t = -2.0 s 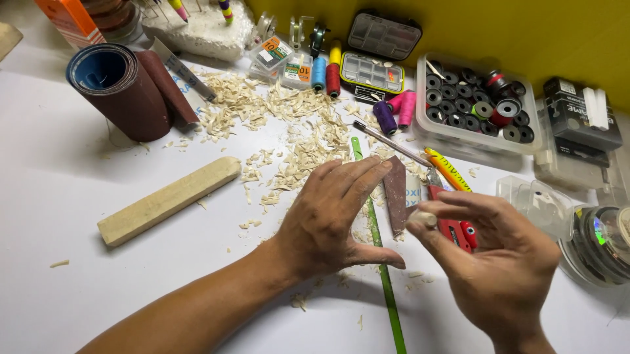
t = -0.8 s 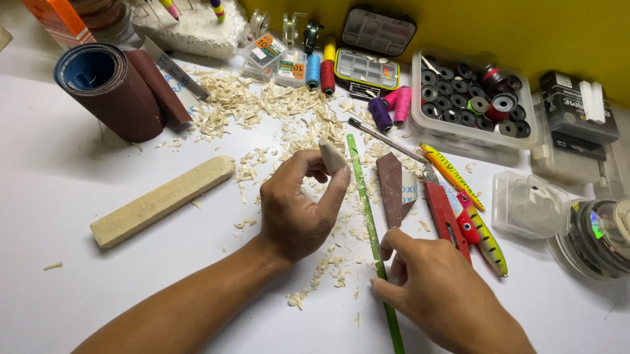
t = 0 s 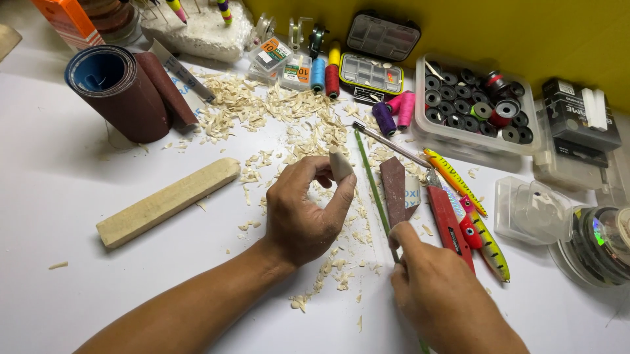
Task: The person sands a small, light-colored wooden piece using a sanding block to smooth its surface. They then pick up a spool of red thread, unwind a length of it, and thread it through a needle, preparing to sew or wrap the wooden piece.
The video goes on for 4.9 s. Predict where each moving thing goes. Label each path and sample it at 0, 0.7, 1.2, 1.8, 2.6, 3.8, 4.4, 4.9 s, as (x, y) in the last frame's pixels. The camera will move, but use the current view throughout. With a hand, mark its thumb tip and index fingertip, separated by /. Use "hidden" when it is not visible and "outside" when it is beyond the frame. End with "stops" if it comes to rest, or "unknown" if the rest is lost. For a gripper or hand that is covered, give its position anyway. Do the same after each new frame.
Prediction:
small carved wooden piece: (340, 167) (337, 181) (342, 178) (200, 118) (185, 152) (365, 327) (357, 267) (369, 209)
green hacksaw blade: (390, 239) (383, 225) (344, 232) (162, 161) (167, 159) (172, 166) stops
long wooden block: (168, 203) (168, 203) (168, 203) (168, 203) (178, 199) (170, 187) stops
left hand: (348, 177)/(338, 175) (342, 185)/(336, 188) (344, 187)/(333, 193) (183, 131)/(176, 125) (213, 206)/(164, 169) (383, 353)/(392, 337) (381, 289)/(375, 286) (377, 228)/(376, 202)
right hand: (402, 270)/(398, 256) (391, 248)/(421, 243) (348, 264)/(380, 259) (341, 264)/(340, 239) (343, 258)/(340, 246) (408, 206)/(407, 204) (415, 200)/(409, 201) (389, 217)/(392, 204)

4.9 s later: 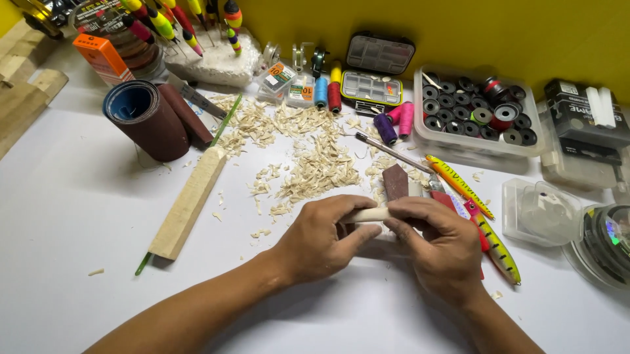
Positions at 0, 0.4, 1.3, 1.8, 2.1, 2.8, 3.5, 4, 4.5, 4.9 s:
small carved wooden piece: (369, 215) (353, 197) (357, 205) (379, 205) (375, 214) (359, 217) (357, 221) (356, 213) (364, 206) (371, 206)
left hand: (376, 232)/(375, 208) (352, 210)/(354, 187) (354, 215)/(356, 193) (362, 209)/(359, 198) (376, 226)/(372, 207) (346, 189)/(328, 216) (351, 193)/(334, 220) (371, 216)/(374, 208) (365, 212)/(365, 199) (365, 214)/(363, 202)
right hand: (389, 222)/(391, 209) (384, 215)/(395, 192) (401, 203)/(411, 180) (398, 214)/(399, 200) (390, 220)/(387, 206) (372, 229)/(378, 217) (360, 236)/(367, 218) (372, 227)/(375, 209) (379, 218)/(382, 207) (379, 219)/(387, 204)

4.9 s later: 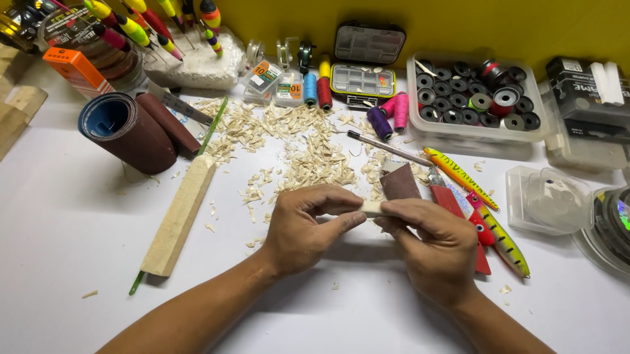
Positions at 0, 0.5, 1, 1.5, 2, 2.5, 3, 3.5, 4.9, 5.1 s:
small carved wooden piece: (369, 208) (373, 215) (379, 219) (372, 215) (385, 233) (385, 234) (377, 210) (370, 221) (366, 216) (371, 218)
left hand: (363, 217)/(361, 204) (375, 231)/(372, 211) (374, 230)/(371, 214) (380, 230)/(352, 171) (397, 269)/(370, 181) (395, 266)/(369, 179) (372, 224)/(369, 201) (374, 236)/(370, 214) (370, 230)/(366, 204) (371, 231)/(366, 209)
right hand: (379, 220)/(386, 205) (406, 206)/(407, 194) (378, 226)/(383, 209) (372, 232)/(375, 224) (395, 219)/(416, 197) (399, 219)/(414, 189) (414, 199)/(415, 190) (384, 222)/(383, 206) (386, 215)/(387, 196) (377, 220)/(384, 195)

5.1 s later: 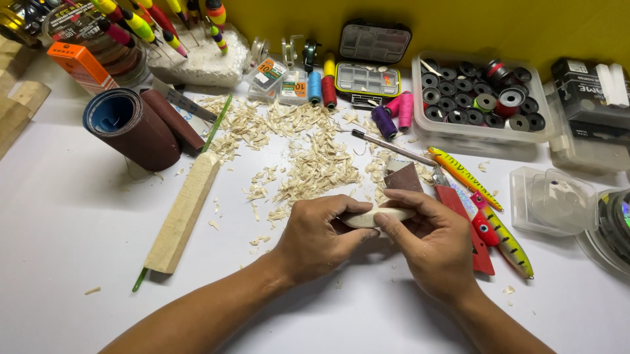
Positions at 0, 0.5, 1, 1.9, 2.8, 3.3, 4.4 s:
small carved wooden piece: (374, 217) (375, 215) (374, 213) (373, 212) (378, 225) (382, 223) (382, 234)
left hand: (374, 230)/(369, 208) (371, 229)/(367, 206) (369, 226)/(364, 204) (372, 223)/(365, 204) (379, 240)/(387, 228) (383, 236)/(384, 220) (370, 223)/(376, 209)
right hand: (380, 219)/(387, 194) (379, 217)/(386, 188) (382, 218)/(388, 185) (377, 224)/(400, 172) (376, 222)/(375, 206) stops

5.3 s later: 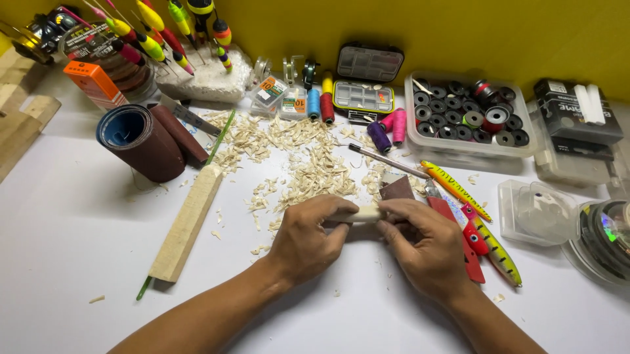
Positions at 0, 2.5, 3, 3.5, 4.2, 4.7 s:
spool of red thread: (327, 107) (327, 107) (327, 107) hidden hidden (342, 109)

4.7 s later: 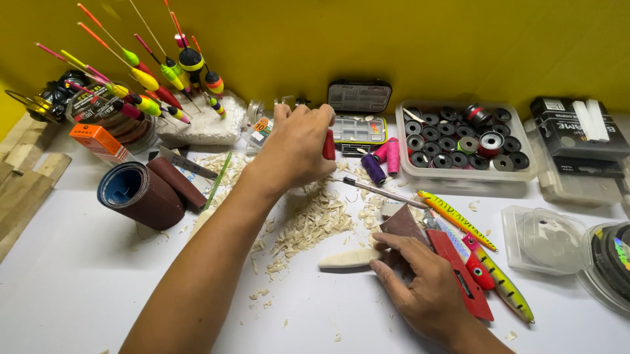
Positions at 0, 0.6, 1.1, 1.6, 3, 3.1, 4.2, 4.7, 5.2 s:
spool of red thread: (329, 145) (380, 243) (374, 245) (375, 245) (492, 195) (495, 198) (566, 184) (556, 196) (395, 262)
left hand: (328, 160)/(326, 141) (374, 265)/(376, 230) (362, 242)/(345, 216) (346, 234)/(337, 215) (285, 198)/(284, 193) (283, 197)/(281, 192) (273, 196)/(272, 190) (275, 200)/(277, 192) (387, 287)/(386, 260)
right hand: (375, 265)/(376, 235) (377, 260)/(387, 229) (373, 261)/(376, 234) (375, 259)/(380, 238) (496, 195)/(501, 182) (500, 199)/(504, 184) (580, 187)/(583, 172) (574, 197)/(579, 179) (404, 265)/(404, 247)

